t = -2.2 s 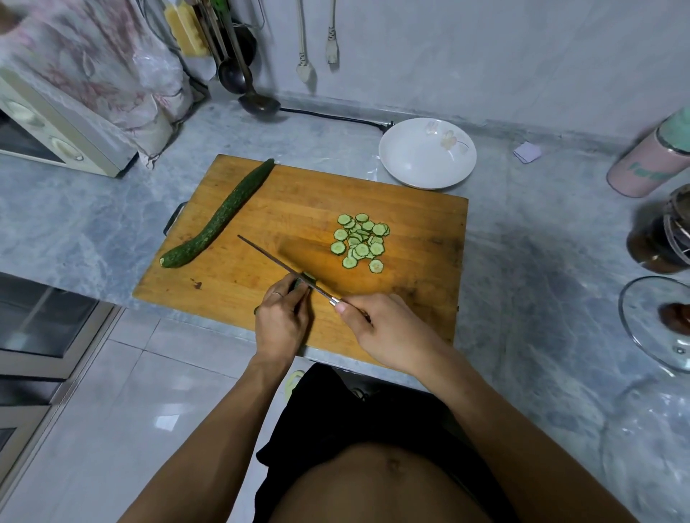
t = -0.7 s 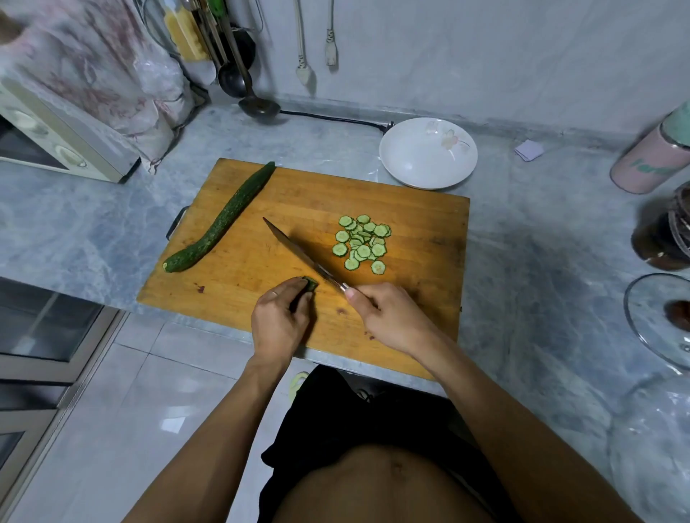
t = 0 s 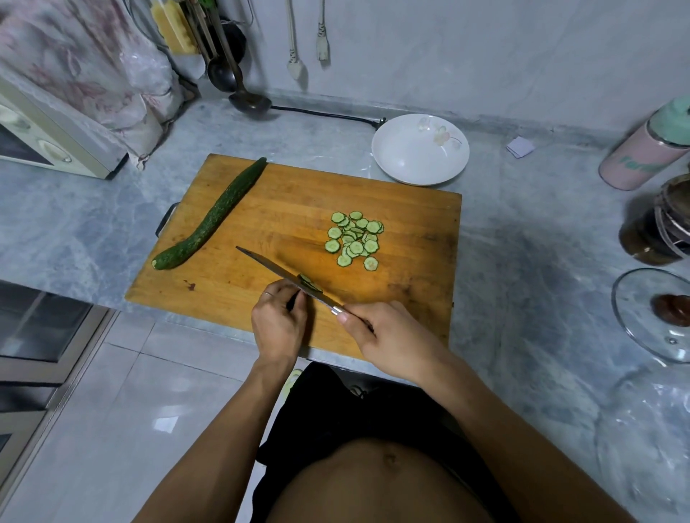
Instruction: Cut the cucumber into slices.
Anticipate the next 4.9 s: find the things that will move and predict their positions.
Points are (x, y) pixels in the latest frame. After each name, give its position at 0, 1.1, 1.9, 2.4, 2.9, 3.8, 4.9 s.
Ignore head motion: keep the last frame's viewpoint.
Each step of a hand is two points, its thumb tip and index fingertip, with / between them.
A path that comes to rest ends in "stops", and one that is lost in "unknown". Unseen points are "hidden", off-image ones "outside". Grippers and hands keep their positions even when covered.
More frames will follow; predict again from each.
kitchen knife: (296, 283) (288, 266) (297, 266) (294, 261) (307, 250) (304, 256) (307, 264)
short cucumber piece: (293, 298) (295, 296) (297, 288) (299, 290) (299, 283) stops
left hand: (298, 296)/(299, 293) (300, 293)/(301, 291) (304, 286)/(306, 282) (304, 288)/(306, 282) (303, 290)/(304, 275) (308, 290)/(312, 274) (310, 282)/(310, 275)
right hand: (340, 312)/(356, 340) (322, 292)/(338, 315) (340, 295)/(353, 326) (330, 289)/(347, 318) (342, 278)/(363, 305) (342, 282)/(365, 310) (350, 293)/(372, 323)

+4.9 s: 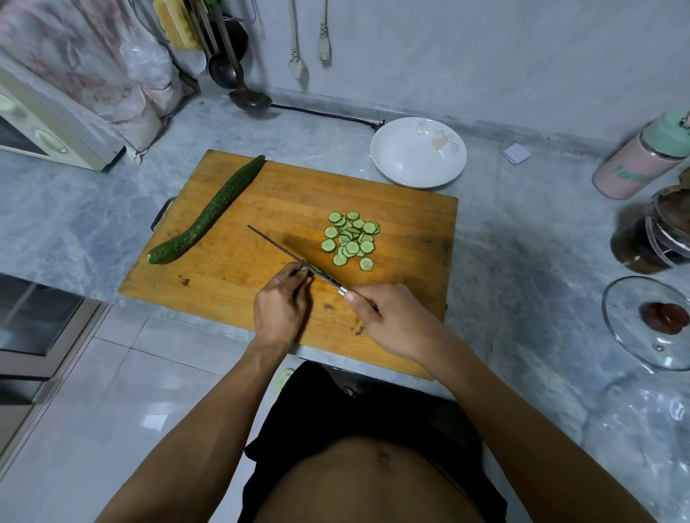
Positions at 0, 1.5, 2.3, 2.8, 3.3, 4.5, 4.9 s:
kitchen knife: (303, 262) (300, 260) (291, 256) (313, 251) (302, 265) (303, 247) (332, 256)
left hand: (306, 280)/(306, 273) (302, 284)/(304, 275) (300, 287)/(306, 278) (302, 280)/(299, 274) (302, 285)/(301, 281) (294, 273)/(294, 263) (343, 261)/(338, 254)
right hand: (345, 292)/(366, 322) (341, 285)/(341, 320) (328, 283)/(348, 310) (353, 278)/(376, 305) (344, 288)/(353, 315) (344, 274)/(353, 273) (360, 286)/(378, 269)

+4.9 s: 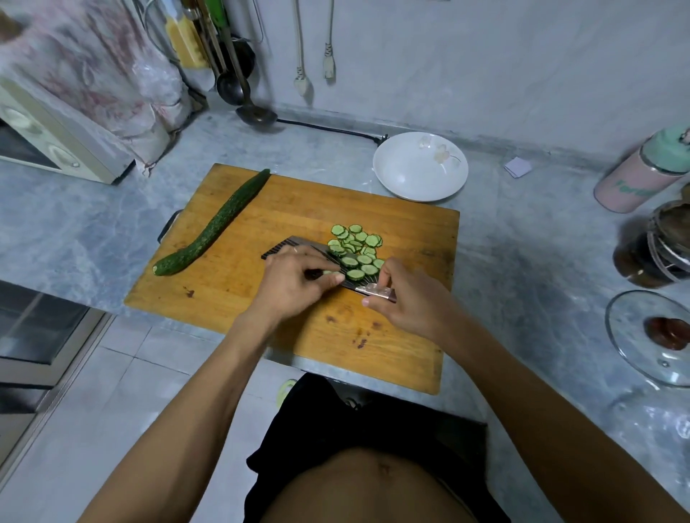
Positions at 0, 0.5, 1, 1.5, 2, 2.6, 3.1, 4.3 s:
kitchen knife: (334, 270) (336, 275) (336, 274) (343, 275) (341, 279) (306, 267) (300, 291) (289, 270)
cucumber slices: (356, 253) (357, 249) (360, 243) (364, 240) (348, 250) stops
left hand: (345, 275)/(340, 268) (362, 265)/(350, 237) (364, 263)/(362, 235) (371, 239)/(362, 226) (301, 235)/(304, 232) (303, 292)/(302, 285) (296, 302)/(303, 294) (301, 293)/(303, 286)
right hand: (362, 299)/(380, 283) (362, 299)/(381, 284) (362, 297)/(380, 280) (369, 303)/(387, 284) (376, 310)/(393, 298) (347, 299)/(339, 308) (345, 321)/(342, 328) (331, 294)/(329, 304)

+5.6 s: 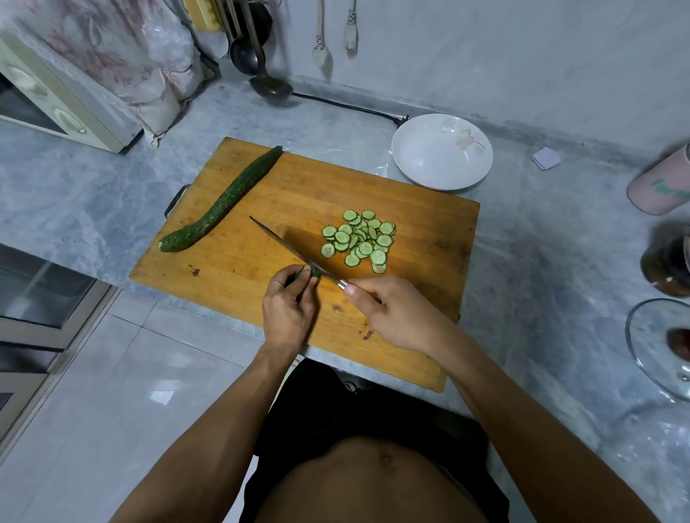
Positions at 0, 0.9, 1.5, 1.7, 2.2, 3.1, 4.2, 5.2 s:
kitchen knife: (302, 257) (299, 254) (299, 258) (296, 255) (306, 243) (299, 262) (300, 265) (310, 251)
right hand: (345, 285)/(354, 316) (344, 284)/(350, 312) (343, 288)/(363, 316) (338, 284)/(350, 311) (346, 271)/(356, 301) (342, 291)/(356, 318) (345, 295)/(359, 323) (347, 279)/(352, 295)

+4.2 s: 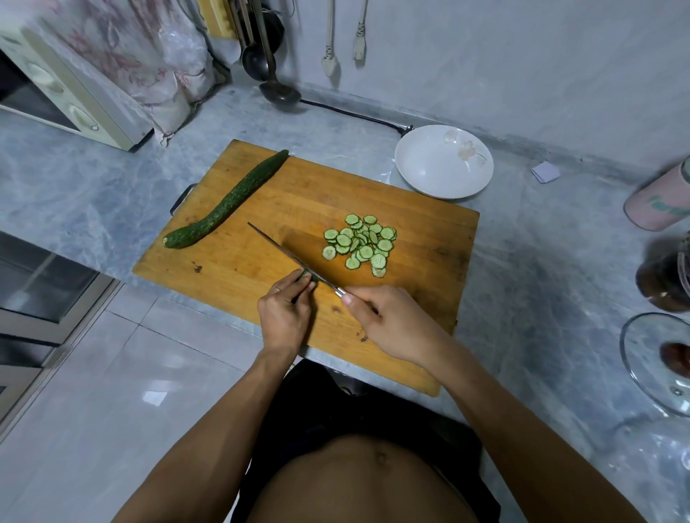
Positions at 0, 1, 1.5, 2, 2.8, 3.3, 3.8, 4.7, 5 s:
kitchen knife: (302, 263) (312, 251) (306, 265) (303, 269) (301, 254) (296, 267) (294, 267) (303, 254) (327, 246)
left hand: (306, 289)/(307, 277) (306, 287)/(307, 275) (303, 292)/(308, 279) (303, 291)/(309, 281) (308, 285)/(304, 276) (304, 287)/(305, 282) (302, 288)/(306, 282) (296, 276)/(295, 269) (315, 255)/(312, 255)
right hand: (344, 294)/(357, 322) (347, 280)/(352, 296) (348, 296)/(347, 315) (347, 302)/(342, 316) (340, 282)/(344, 303) (340, 295)/(346, 314) (338, 296)/(344, 319) (348, 283)/(352, 277) (366, 285)/(387, 274)

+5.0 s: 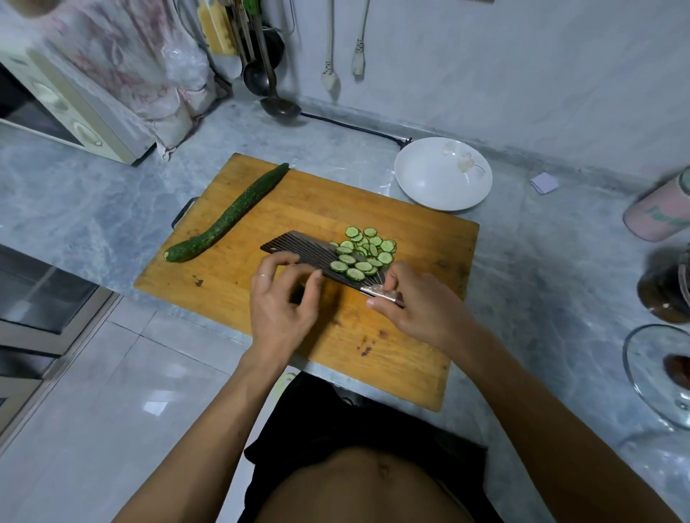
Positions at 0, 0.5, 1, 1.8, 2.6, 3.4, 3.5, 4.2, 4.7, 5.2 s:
kitchen knife: (327, 261) (347, 294) (355, 287) (332, 267) (291, 290) (283, 282) (283, 282) (288, 283) (289, 286) (283, 277)
short cucumber piece: (298, 293) (298, 293) (298, 293) (298, 293) (282, 308) (286, 306) (286, 306) (290, 304) stops
left hand: (315, 271)/(312, 270) (365, 270)/(356, 247) (349, 259)/(350, 232) (287, 273)/(289, 265) (295, 310)/(300, 300) stops
right hand: (366, 301)/(387, 289) (374, 324)/(397, 307) (386, 324)/(411, 310) (370, 303)/(373, 293) (334, 322)/(336, 332) (324, 309)/(320, 311) (325, 309)/(319, 308) (335, 310)/(334, 325) (333, 313)/(341, 336) (322, 302)/(330, 326)

